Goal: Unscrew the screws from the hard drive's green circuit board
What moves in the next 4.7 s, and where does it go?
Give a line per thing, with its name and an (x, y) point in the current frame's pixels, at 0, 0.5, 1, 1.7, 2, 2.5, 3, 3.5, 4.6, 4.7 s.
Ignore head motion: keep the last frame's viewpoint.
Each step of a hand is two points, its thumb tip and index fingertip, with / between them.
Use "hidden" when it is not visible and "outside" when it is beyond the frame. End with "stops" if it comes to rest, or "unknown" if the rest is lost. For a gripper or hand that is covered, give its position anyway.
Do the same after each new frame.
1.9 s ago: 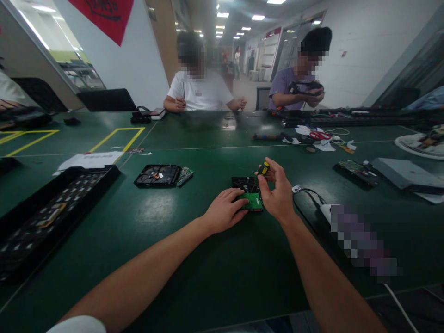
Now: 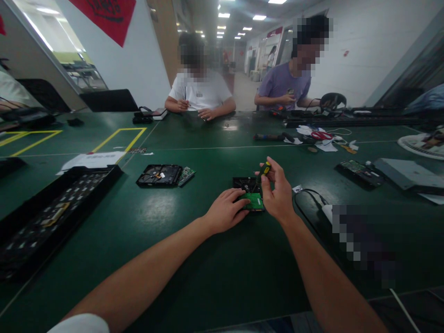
yellow and black screwdriver: (265, 170) (263, 171) (276, 169) (338, 204) (295, 171) (271, 171) (271, 172) (270, 172) (260, 173) (262, 172)
right hand: (263, 177)/(267, 157) (260, 179)/(266, 159) (267, 173)/(278, 158) (320, 199)/(336, 197) (282, 172)/(293, 162) (262, 172)/(276, 162) (262, 175)/(273, 162) (261, 175)/(272, 162) (257, 178)/(260, 163) (260, 177)/(261, 161)

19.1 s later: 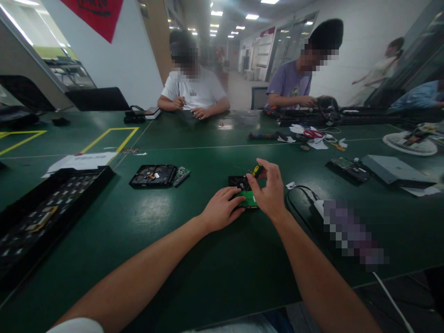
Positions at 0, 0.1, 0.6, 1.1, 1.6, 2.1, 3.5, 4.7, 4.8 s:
yellow and black screwdriver: (256, 171) (257, 171) (259, 169) (258, 169) (260, 168) (258, 168) (261, 167) (238, 165) (239, 165)
hard drive with green circuit board: (243, 192) (244, 192) (244, 192) (244, 192) (244, 192) (244, 192) (244, 192) (233, 183) (233, 184)
left hand: (243, 210)/(245, 199) (243, 210)/(245, 199) (243, 209)/(246, 199) (243, 209)/(246, 199) (243, 210)/(245, 199) (243, 209)/(245, 199) (244, 209)/(245, 198) (234, 198)/(235, 189) (234, 198)/(234, 189)
right hand: (252, 175)/(258, 158) (253, 175)/(257, 159) (256, 174)/(259, 157) (255, 174)/(259, 156) (256, 173)/(261, 156) (256, 174)/(261, 156) (252, 163)/(253, 158) (235, 153)/(237, 154) (236, 152)/(238, 154)

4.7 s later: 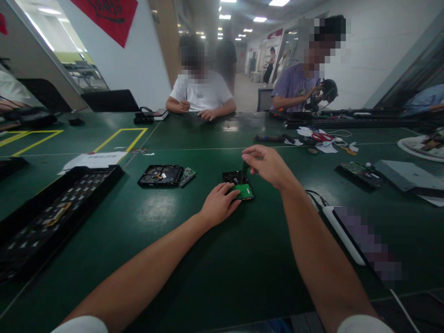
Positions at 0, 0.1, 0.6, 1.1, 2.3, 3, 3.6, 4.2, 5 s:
left hand: (240, 200)/(240, 192) (240, 200)/(240, 191) (240, 200)/(240, 192) (240, 200)/(240, 188) (240, 200)/(238, 186) (240, 199)/(235, 181) (240, 200)/(239, 188) stops

